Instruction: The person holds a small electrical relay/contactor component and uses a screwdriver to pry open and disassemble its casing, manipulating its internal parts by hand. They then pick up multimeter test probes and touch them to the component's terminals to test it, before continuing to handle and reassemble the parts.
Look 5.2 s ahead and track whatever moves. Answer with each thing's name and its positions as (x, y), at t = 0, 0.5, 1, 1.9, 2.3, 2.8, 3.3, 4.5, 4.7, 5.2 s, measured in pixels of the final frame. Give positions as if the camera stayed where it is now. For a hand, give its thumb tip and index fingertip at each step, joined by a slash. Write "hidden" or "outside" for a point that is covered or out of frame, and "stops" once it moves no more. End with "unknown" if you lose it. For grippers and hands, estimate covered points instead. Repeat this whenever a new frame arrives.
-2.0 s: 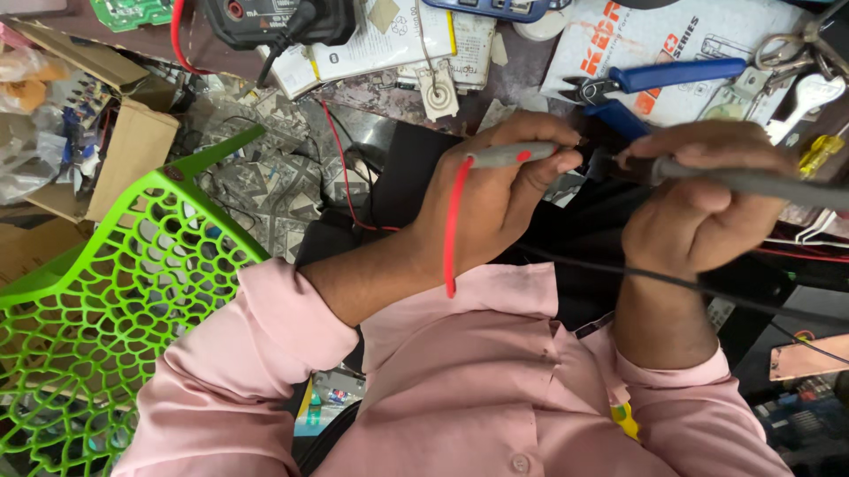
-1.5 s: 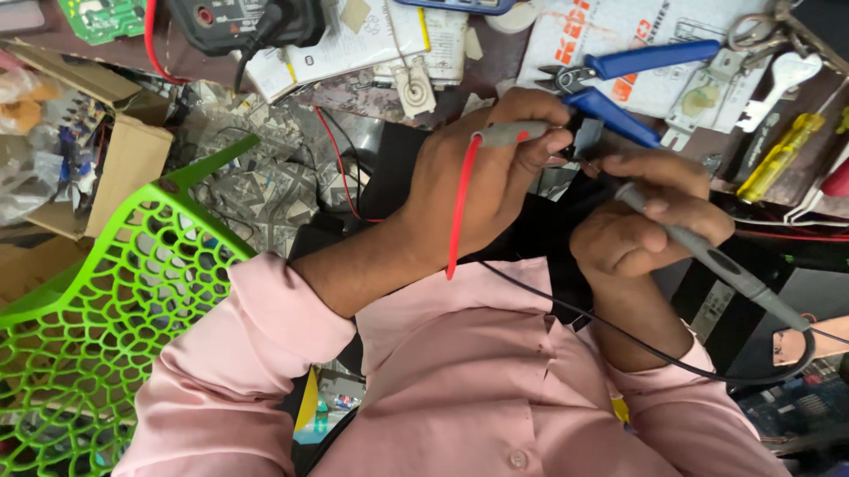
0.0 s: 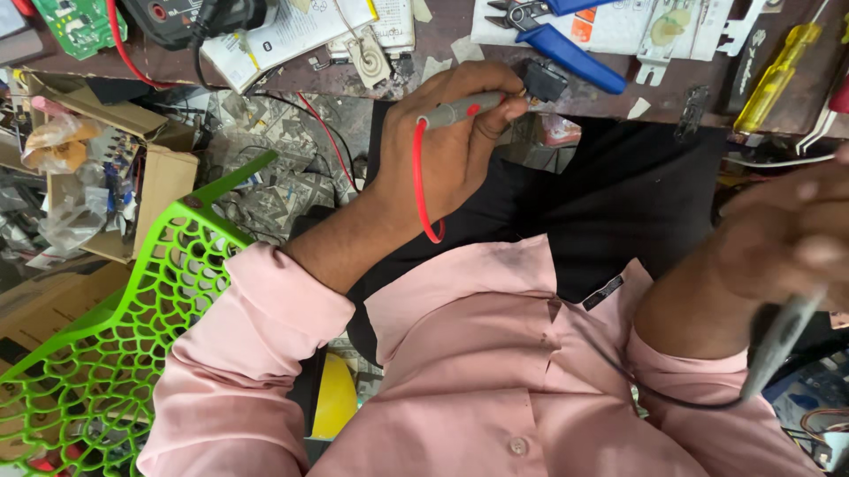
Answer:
grey test probe with red lead: (464, 109) (485, 132) (488, 128) (496, 123) (498, 123) (503, 135) (504, 132) (498, 119) stops
grey test probe with black lead: (783, 338) (607, 196) (591, 201) (609, 202) (610, 200) (600, 206) stops
small black switch block with terminals: (544, 81) (544, 81) (544, 81) (544, 81) (543, 86) (539, 89) (539, 91) (537, 93) stops
left hand: (523, 104)/(509, 86) (512, 120)/(513, 94) (516, 119)/(509, 96) (520, 119)/(510, 101) (521, 118)/(511, 100) (521, 122)/(513, 103) (524, 119)/(511, 102) (496, 125)/(511, 101) (507, 126)/(511, 104) (512, 125)/(511, 103)
right hand: (773, 231)/(744, 189) (548, 138)/(580, 139) (535, 126)/(569, 142) (546, 148)/(578, 147) (547, 139)/(582, 150) (545, 137)/(573, 147) (544, 133)/(569, 149) (555, 136)/(579, 150) stops

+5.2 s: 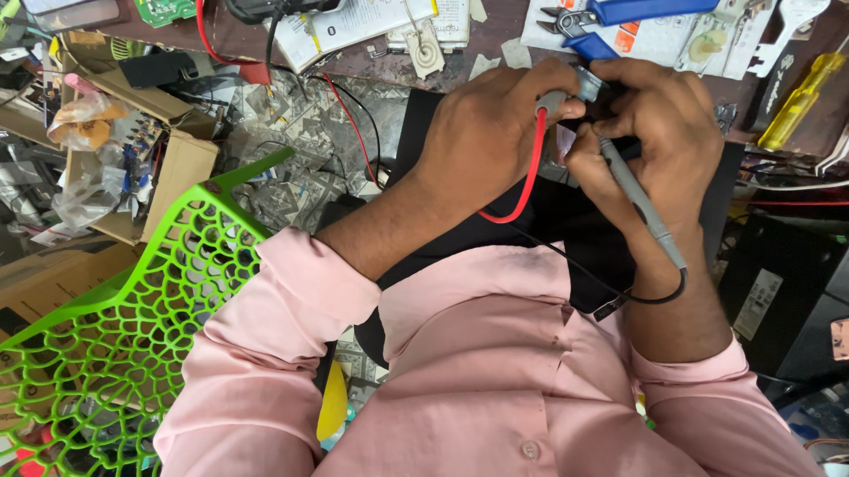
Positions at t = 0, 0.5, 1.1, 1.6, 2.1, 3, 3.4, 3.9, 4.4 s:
grey test probe with red lead: (550, 102) (551, 98) (553, 97) (557, 100) (578, 116) (560, 90) (569, 106) stops
grey test probe with black lead: (637, 196) (635, 199) (634, 197) (639, 200) (642, 199) (652, 199) (647, 203) (658, 195) (649, 195)
small black switch block with terminals: (588, 83) (591, 82) (591, 82) (597, 87) (606, 91) stops
left hand: (560, 110)/(566, 85) (572, 107)/(567, 85) (576, 108)/(566, 85) (574, 113)/(573, 86) (579, 109)/(585, 90) (587, 109)/(581, 83) (586, 118)/(583, 92) (575, 112)/(583, 88) (574, 110)/(583, 87)
right hand: (594, 128)/(621, 138) (588, 130)/(622, 137) (588, 135)/(621, 142) (598, 134)/(625, 141) (593, 122)/(628, 149) (603, 139)/(636, 150) (603, 136)/(635, 147) stops

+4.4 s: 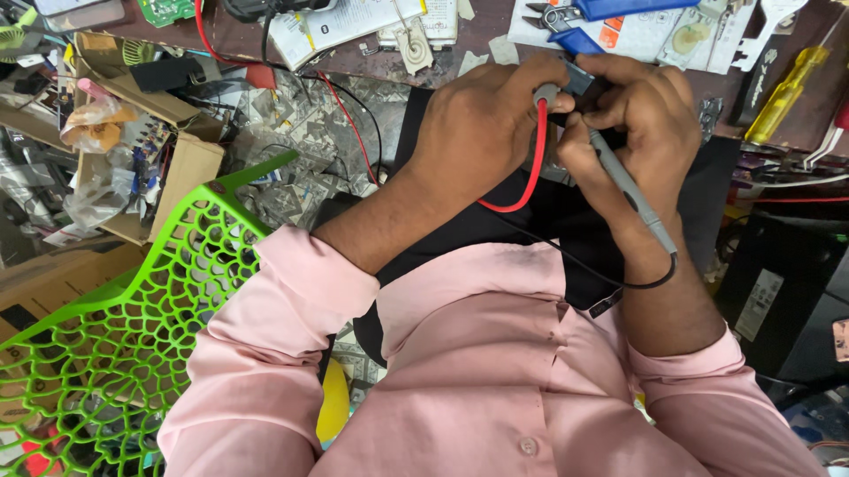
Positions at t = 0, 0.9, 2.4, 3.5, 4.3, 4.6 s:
grey test probe with red lead: (547, 95) (559, 323) (452, 291) stops
grey test probe with black lead: (627, 184) (592, 254) (441, 284) stops
small black switch block with terminals: (581, 80) (602, 102) (586, 194) (533, 146) (553, 132) (547, 136)
left hand: (551, 100)/(556, 76) (606, 282)/(629, 220) (597, 225)/(581, 174) (555, 169)/(511, 136) (550, 165)/(525, 134) (550, 161)/(537, 126)
right hand: (578, 119)/(610, 130) (573, 212)/(583, 197) (575, 205)/(635, 186) (561, 166)/(536, 122) (562, 160)/(543, 125) (547, 163)/(559, 128)

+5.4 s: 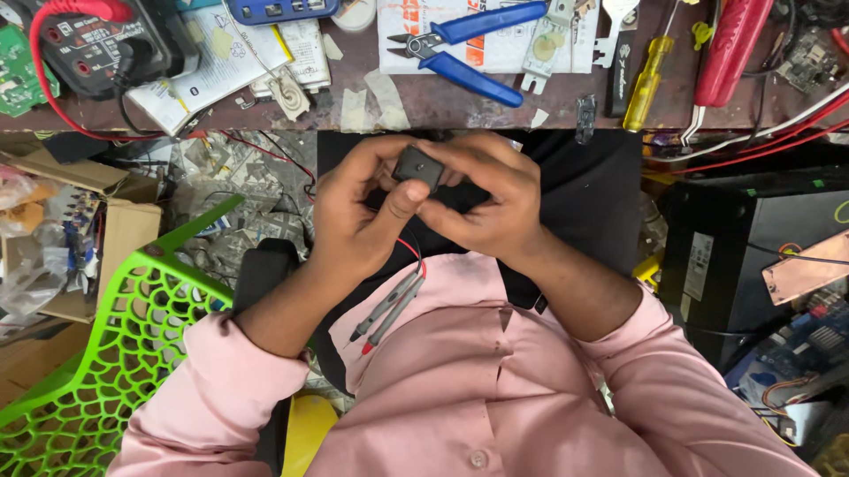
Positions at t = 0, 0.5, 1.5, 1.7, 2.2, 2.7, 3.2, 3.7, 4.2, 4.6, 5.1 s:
small black switch block with terminals: (418, 170) (406, 161) (420, 171) (415, 187) (420, 218) (411, 182) (411, 170) (410, 173) (413, 166) (426, 188) (416, 198)
metal relay frame with green-white label: hidden hidden hidden (501, 1) (535, 107) (486, 153) (482, 136) (475, 152) (481, 159) (491, 159) (497, 193)
left hand: (424, 186)/(418, 151) (427, 172)/(399, 156) (442, 198)/(414, 156) (429, 217)/(417, 160) (426, 220)/(406, 221) (432, 206)/(392, 164) (425, 190)/(389, 149) (420, 204)/(389, 159) (421, 201)/(393, 159) (430, 221)/(399, 175) (418, 230)/(400, 170)
right hand: (420, 199)/(428, 142) (533, 94)/(541, 83) outside (502, 41)/outside (534, 131)/(577, 82) (507, 175)/(515, 108) (517, 135)/(491, 122) (507, 169)/(466, 120) (517, 147)/(456, 127) (548, 130)/(458, 131) (570, 194)/(474, 138)

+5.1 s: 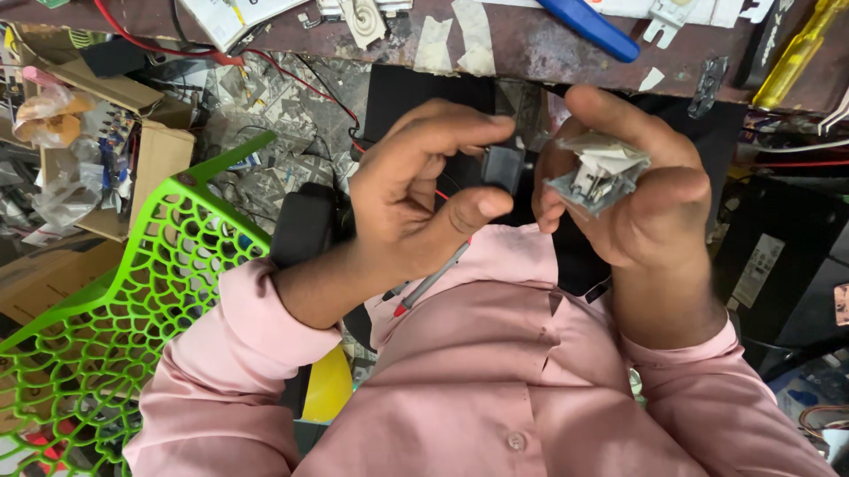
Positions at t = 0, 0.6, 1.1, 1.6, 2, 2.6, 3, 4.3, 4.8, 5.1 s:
small black switch block with terminals: (501, 168) (526, 191) (528, 189) (534, 173) (531, 175) (537, 176) (537, 180) (525, 172) (530, 182) (529, 168)
metal relay frame with green-white label: (598, 175) (594, 169) (592, 162) (581, 150) (580, 141) (581, 143) (579, 139) (607, 132) (608, 135) (589, 127)
left hand: (498, 208)/(487, 132) (532, 232)/(511, 153) (538, 225)/(515, 153) (545, 197)/(524, 131) (547, 206)/(525, 132) (552, 206)/(534, 134) (554, 206)/(536, 140) (544, 201)/(512, 128) (550, 210)/(519, 138) (547, 212)/(502, 156)
right hand: (702, 189)/(578, 103) (699, 138)/(560, 112) (690, 121)/(564, 109) (632, 169)/(595, 99) (617, 162)/(592, 81) (623, 154)/(589, 81) (623, 142)/(590, 87) (653, 101)/(556, 87) (662, 106)/(589, 99) (642, 129)/(593, 79)

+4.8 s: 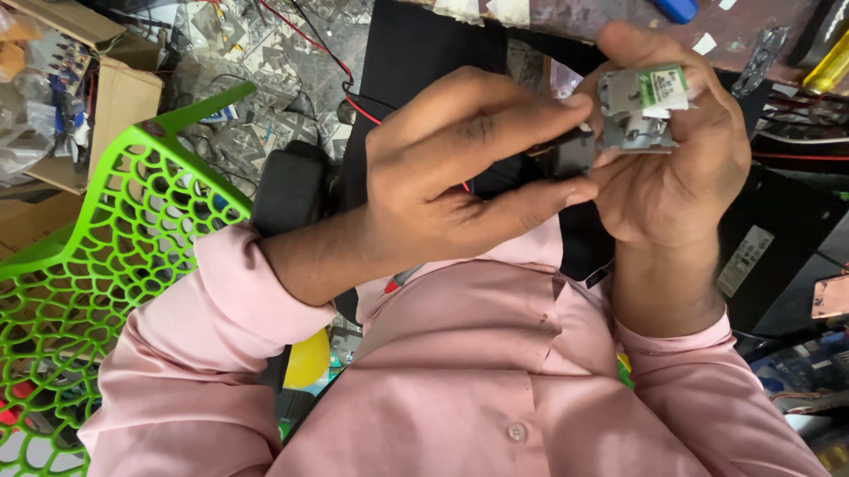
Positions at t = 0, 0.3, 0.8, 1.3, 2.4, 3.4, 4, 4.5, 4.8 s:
small black switch block with terminals: (572, 154) (571, 138) (580, 136) (580, 139) (575, 135) (562, 108) (564, 103) (575, 156) (575, 164)
metal relay frame with green-white label: (642, 109) (631, 96) (627, 105) (622, 100) (620, 100) (619, 108) (620, 101) (631, 142) (631, 152)
left hand: (588, 189)/(571, 99) (583, 192)/(544, 120) (580, 191)/(549, 116) (588, 191)/(562, 114) (577, 183)/(548, 117) (556, 147)/(559, 69) (563, 157)/(556, 56) (557, 163)/(583, 104) (552, 164)/(582, 115)
right hand: (711, 79)/(626, 66) (699, 101)/(640, 39) (671, 139)/(668, 33) (671, 130)/(661, 29) (654, 145)/(660, 31) (611, 154)/(640, 54) (616, 147)/(647, 45) (612, 132)/(709, 90) (605, 132)/(718, 105)

